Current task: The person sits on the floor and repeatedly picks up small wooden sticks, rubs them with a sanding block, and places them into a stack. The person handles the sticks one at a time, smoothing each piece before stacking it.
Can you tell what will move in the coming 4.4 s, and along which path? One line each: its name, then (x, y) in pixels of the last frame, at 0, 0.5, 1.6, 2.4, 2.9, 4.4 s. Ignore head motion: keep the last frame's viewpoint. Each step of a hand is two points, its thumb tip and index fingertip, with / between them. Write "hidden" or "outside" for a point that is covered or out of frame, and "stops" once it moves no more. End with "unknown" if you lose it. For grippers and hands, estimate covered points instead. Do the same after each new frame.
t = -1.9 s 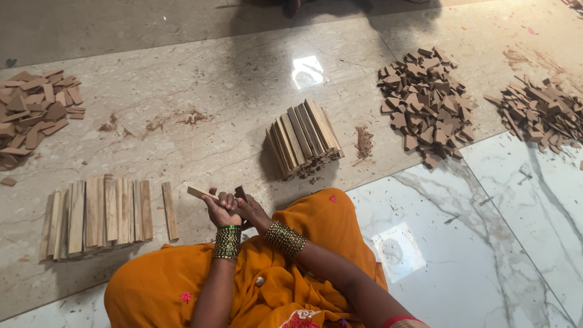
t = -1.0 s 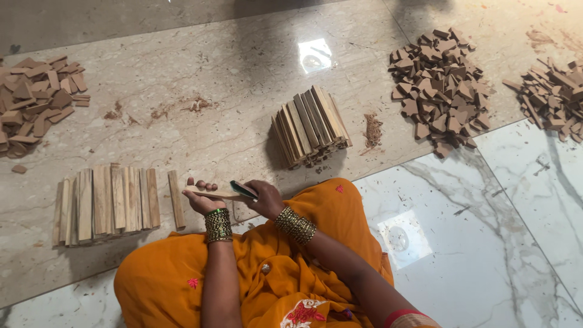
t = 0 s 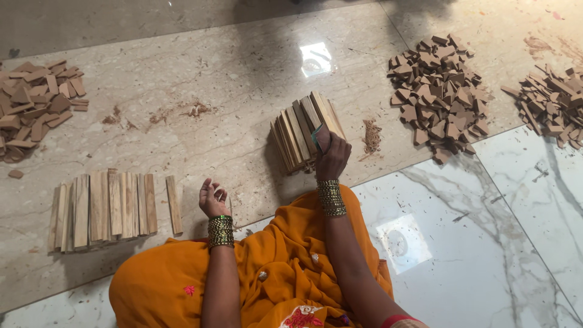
sanding block: (321, 138) (315, 140) (319, 139) (318, 141) (266, 161) (259, 169)
brown wooden stick: (150, 203) (150, 203) (150, 203) (161, 193) (210, 169) (261, 194)
left hand: (209, 183)/(208, 177) (213, 185)/(212, 178) (172, 201)/(149, 199) (163, 201)/(152, 203) (222, 180)/(211, 170) (263, 198)/(260, 188)
right hand: (320, 144)/(331, 131) (319, 145)/(328, 133) (320, 143)/(331, 131) (313, 144)/(330, 131) (260, 172)/(266, 149) (257, 177)/(257, 156)

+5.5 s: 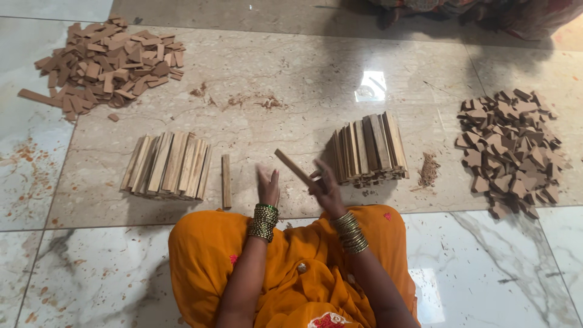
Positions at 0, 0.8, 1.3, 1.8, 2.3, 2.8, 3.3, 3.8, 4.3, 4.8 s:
sanding block: (316, 177) (316, 181) (305, 196) (355, 165) (352, 166) (329, 171) (305, 177) (319, 181) (284, 189) (307, 183)
brown wooden stick: (296, 169) (310, 186) (277, 189) (359, 139) (360, 143) stops
tan wooden stick: (226, 181) (226, 181) (226, 181) (226, 181) (222, 177) (253, 180) (300, 195) (319, 197) (274, 179) (289, 177)
left hand: (277, 171)/(259, 162) (311, 189)/(309, 177) (293, 194)/(293, 191) (261, 178)/(243, 160) (236, 189)/(218, 179) (254, 176)/(255, 181) (298, 202)/(292, 188) (304, 208)/(301, 197) (265, 171)/(269, 168) (287, 177)/(288, 174)
right hand: (307, 187)/(312, 162) (308, 183)/(316, 162) (304, 201)/(304, 194) (356, 164)/(358, 160) (353, 163)/(359, 156) (326, 168)/(335, 154) (300, 180)/(312, 162) (318, 179)/(310, 178) (281, 198)/(280, 181) (306, 182)/(308, 165)

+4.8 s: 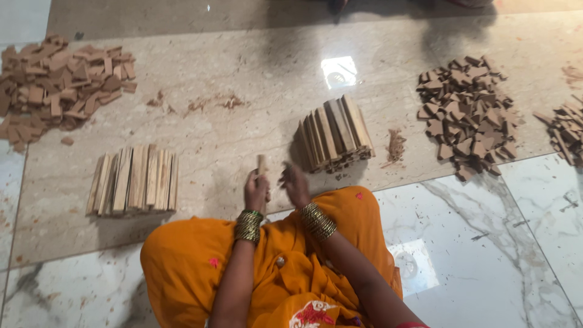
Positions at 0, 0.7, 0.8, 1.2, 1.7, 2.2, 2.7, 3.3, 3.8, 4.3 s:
sanding block: (284, 177) (296, 166) (290, 169) (277, 181) (356, 145) (347, 143) (363, 146) (386, 165) (376, 165) (282, 166)
tan wooden stick: (261, 174) (287, 188) (283, 190) (266, 187) (353, 115) (342, 122) stops
whitish wooden stick: (122, 179) (122, 179) (122, 179) (122, 179) (122, 179) (122, 179) (122, 179) (122, 179) (118, 173) (162, 167)
left hand: (263, 174)/(264, 170) (283, 195)/(281, 188) (281, 195)/(278, 191) (265, 191)/(261, 184) (252, 184)/(249, 174) (255, 187)/(253, 177) (249, 186)/(248, 178) (137, 186)/(98, 182) (115, 187)/(103, 184) (146, 169)/(150, 166)
right hand: (282, 176)/(282, 159) (296, 178)/(292, 158) (291, 179)/(287, 162) (274, 181)/(275, 180) (358, 139)/(360, 136) (349, 142)/(353, 135) (361, 146)/(370, 134) (375, 156)/(444, 140) (365, 157)/(426, 141) (280, 173)/(277, 162)

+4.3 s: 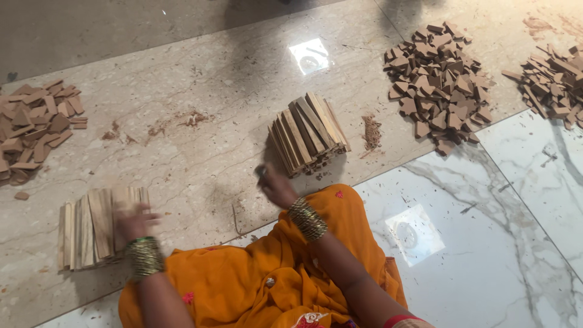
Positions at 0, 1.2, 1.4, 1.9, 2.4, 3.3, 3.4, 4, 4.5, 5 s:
sanding block: (261, 173) (258, 185) (258, 182) (266, 184) (250, 185) (253, 185) (256, 184) (272, 177) (243, 210) (245, 218)
whitish wooden stick: (128, 208) (254, 206) (253, 202) (263, 198) (254, 222) (258, 223) (258, 222) (270, 236) (232, 215) (214, 214)
left hand: (120, 204)/(125, 199) (255, 199)/(253, 206) (254, 198)/(256, 205) (265, 201)/(259, 201) (245, 193)/(252, 189) (252, 191)/(252, 181) (252, 189)/(252, 177) (263, 191)/(263, 180) (215, 189)/(213, 180) (190, 202)/(191, 199)
right hand: (261, 181)/(256, 170) (249, 185)/(251, 176) (250, 182)/(250, 172) (260, 173)/(255, 170) (250, 187)/(248, 172) (253, 188)/(253, 173) (252, 191)/(255, 173) (271, 173)/(271, 161) (238, 213)/(235, 194) (236, 236)/(234, 208)

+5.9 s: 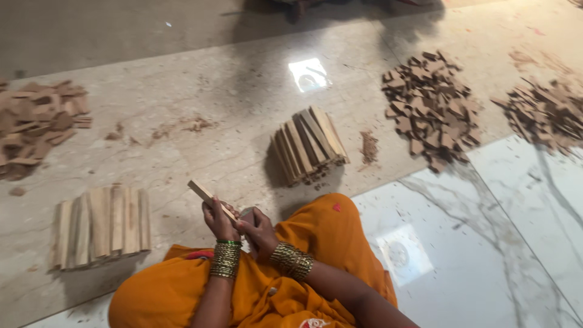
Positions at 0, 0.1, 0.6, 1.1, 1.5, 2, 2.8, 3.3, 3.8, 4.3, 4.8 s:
sanding block: (248, 220) (246, 222) (238, 230) (265, 195) (294, 177) (339, 163) (323, 165) (319, 165) (313, 182) stops
whitish wooden stick: (214, 202) (210, 206) (211, 219) (255, 215) (255, 203) (278, 154) (306, 135) (300, 140) stops
left hand: (213, 197)/(215, 201) (210, 201)/(214, 205) (198, 211)/(208, 213) (254, 202)/(259, 209) (259, 213)/(254, 203) (262, 143)/(268, 137) (292, 131)/(270, 124) (297, 132)/(275, 124) (285, 115)/(278, 106) (295, 124)/(288, 115) (294, 122)/(277, 108)
right hand: (240, 223)/(243, 219) (236, 230)/(240, 217) (225, 248)/(235, 218) (254, 199)/(262, 182) (281, 186)/(289, 168) (332, 165)/(341, 149) (314, 163)/(328, 151) (313, 166)/(321, 151) (312, 186)/(311, 179) (310, 181)/(308, 173) (312, 181)/(309, 173)

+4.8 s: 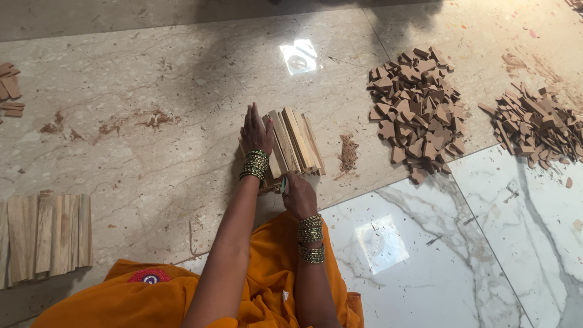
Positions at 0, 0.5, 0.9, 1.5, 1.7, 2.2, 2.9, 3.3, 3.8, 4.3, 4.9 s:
sanding block: (284, 184) hidden hidden hidden hidden hidden hidden (234, 203) (230, 208) (283, 178) (251, 186)
wide wooden stick: (19, 237) (19, 237) (19, 237) (19, 237) (19, 237) (19, 237) (21, 221) (118, 222) (187, 229) (197, 230) (232, 223)
left hand: (271, 118)/(253, 101) (284, 107)/(261, 80) (192, 172)/(166, 158) (132, 194)/(127, 193) (44, 184)/(21, 188) (53, 208)/(35, 210) (62, 205)/(36, 203) (145, 191)/(123, 181) (195, 201)/(193, 192) (216, 207)/(199, 189) (242, 221)/(245, 198)
right hand: (286, 186)/(282, 178) (246, 208)/(243, 205) (243, 210)/(235, 202) (241, 216)/(232, 204) (241, 217)/(233, 205) (245, 218)/(246, 206) (248, 216)/(246, 207) (230, 208)/(229, 202) (231, 216)/(224, 206) (279, 170)/(280, 160) (248, 190)/(241, 185)

